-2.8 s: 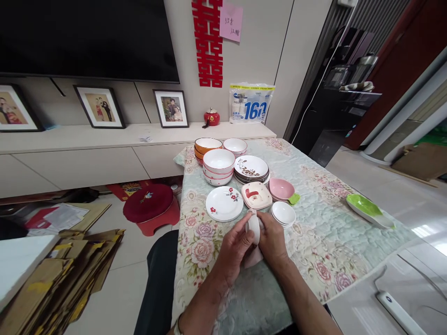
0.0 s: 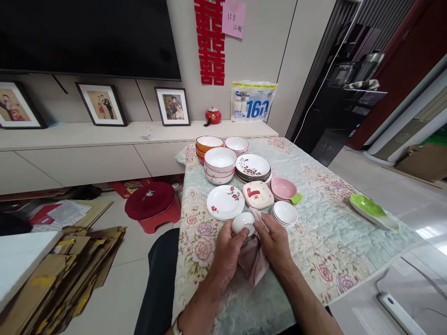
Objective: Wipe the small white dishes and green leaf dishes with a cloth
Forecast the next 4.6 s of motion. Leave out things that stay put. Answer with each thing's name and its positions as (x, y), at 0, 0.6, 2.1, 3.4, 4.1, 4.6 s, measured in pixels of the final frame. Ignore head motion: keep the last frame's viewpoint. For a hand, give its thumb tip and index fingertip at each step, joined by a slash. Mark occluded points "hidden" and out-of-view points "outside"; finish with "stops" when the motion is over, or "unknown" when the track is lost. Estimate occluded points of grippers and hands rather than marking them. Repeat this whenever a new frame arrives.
small white dish: (244, 224) (243, 230) (246, 233) (246, 232) (250, 232) (254, 228)
pale pink cloth: (254, 259) (254, 273) (253, 266) (252, 267) (255, 264) (258, 259)
left hand: (250, 227)/(245, 221) (248, 238)/(251, 224) (258, 238)/(258, 233) unknown
right hand: (255, 221)/(250, 213) (248, 234)/(241, 233) (254, 229)/(246, 225) (253, 226)/(245, 218) (256, 223)/(248, 219) (264, 215)/(255, 215)

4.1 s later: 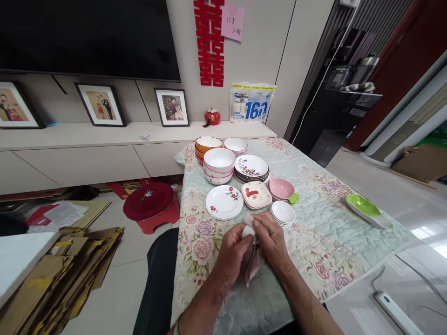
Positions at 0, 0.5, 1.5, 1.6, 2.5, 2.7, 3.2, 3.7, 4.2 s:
small white dish: (249, 232) (252, 227) (242, 224) (241, 223) (242, 224) (239, 223) (244, 224) (246, 226) (248, 225)
left hand: (257, 235)/(257, 230) (257, 237)/(256, 234) (244, 223)/(242, 217) (243, 222)/(240, 218) (245, 224)/(243, 217) (243, 223)/(241, 217) (249, 227)/(247, 222) (251, 231)/(250, 229) (251, 230)/(251, 225)
right hand: (254, 223)/(246, 218) (262, 215)/(253, 215) (252, 223)/(250, 223) (249, 227)/(244, 229) (251, 226)/(248, 228) (250, 227)/(248, 230) (252, 225)/(248, 227) (253, 226)/(250, 228) (260, 214)/(254, 212)

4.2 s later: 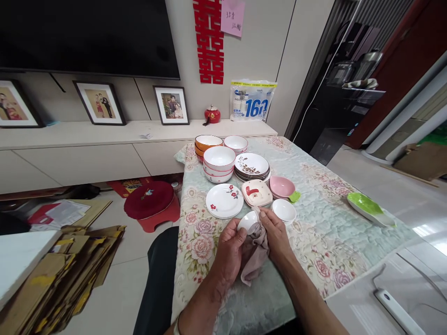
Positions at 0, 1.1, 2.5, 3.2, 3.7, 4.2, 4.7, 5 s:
small white dish: (249, 223) (244, 225) (246, 227) (249, 225) (241, 224) (238, 218) (244, 224) (244, 226)
pale pink cloth: (255, 255) (253, 258) (254, 258) (256, 256) (252, 265) (250, 258) (254, 258) (251, 265)
left hand: (251, 229)/(252, 223) (250, 229)/(249, 225) (253, 233)/(252, 230) (254, 231)/(250, 228) (249, 228)/(249, 221) (240, 221)/(237, 215) unknown
right hand: (260, 212)/(254, 211) (253, 221)/(253, 223) (255, 218)/(248, 213) (260, 214)/(253, 210) (250, 225)/(242, 214) (248, 222)/(243, 226) (256, 217)/(256, 218) (251, 223)/(251, 224)

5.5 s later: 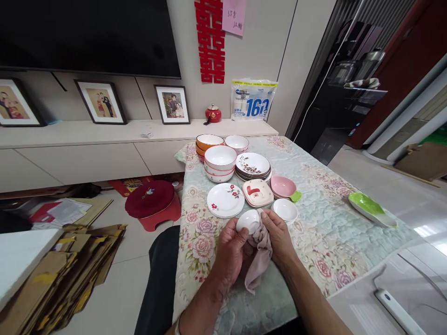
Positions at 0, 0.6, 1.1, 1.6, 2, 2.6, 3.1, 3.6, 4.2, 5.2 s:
pale pink cloth: (258, 257) (256, 261) (256, 258) (256, 265) stops
left hand: (253, 227)/(250, 220) (252, 228)/(251, 222) (245, 220)/(239, 209) (251, 225)/(245, 209) (259, 235)/(251, 213) (257, 233)/(249, 212) (242, 219)/(242, 209) (251, 227)/(246, 210) (246, 222)/(245, 210) (247, 223)/(254, 216)
right hand: (261, 212)/(257, 214) (256, 216)/(249, 212) (257, 219)/(254, 220) (253, 226)/(249, 221) (254, 223)/(250, 224) (251, 220)/(251, 223) (248, 232)/(241, 230) (251, 226)/(245, 228) (247, 230)/(242, 233) (253, 222)/(249, 225)

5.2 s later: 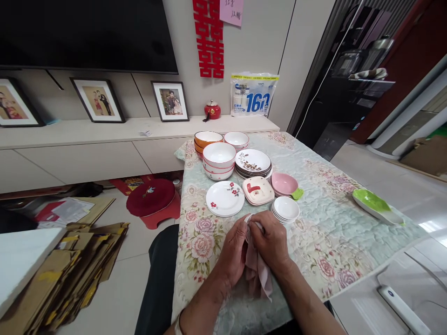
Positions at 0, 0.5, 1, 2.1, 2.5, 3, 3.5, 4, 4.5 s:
small white dish: (249, 223) (249, 225) (245, 228) (242, 226) (243, 228) (242, 224) (235, 221) (256, 229) (368, 197)
left hand: (247, 222)/(254, 215) (250, 230)/(250, 224) (246, 232)/(251, 219) (236, 225)/(240, 223) (238, 228)/(245, 225) (235, 221)/(236, 223) (232, 216)/(232, 210) (256, 227)/(254, 223) (262, 233)/(258, 225)
right hand: (253, 222)/(249, 224) (258, 219)/(252, 215) (254, 219)/(250, 214) (252, 221)/(251, 231) (257, 223)/(251, 220) (249, 223)/(252, 236) (253, 222)/(246, 220) (269, 223)/(263, 226) (382, 199)/(377, 203)

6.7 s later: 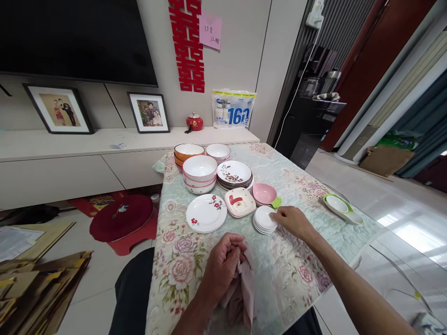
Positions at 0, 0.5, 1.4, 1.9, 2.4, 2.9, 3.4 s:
pale pink cloth: (241, 284) (239, 280) (247, 276) (235, 252) (239, 257) (236, 258) (237, 261)
small white dish: (266, 217) (261, 221) (224, 230) (224, 230) (227, 238) (224, 238) (227, 236)
left hand: (241, 248)/(243, 243) (232, 236)/(235, 229) (215, 229)/(218, 219) (226, 231)/(228, 222) (227, 232)/(229, 224) (221, 232)/(228, 224) (225, 235)/(227, 221)
right hand: (272, 214)/(283, 222) (267, 216)/(283, 226) (251, 255)/(247, 256) (231, 233)/(226, 227) (233, 237)/(227, 234) (232, 249)/(222, 245) (231, 241)/(226, 233)

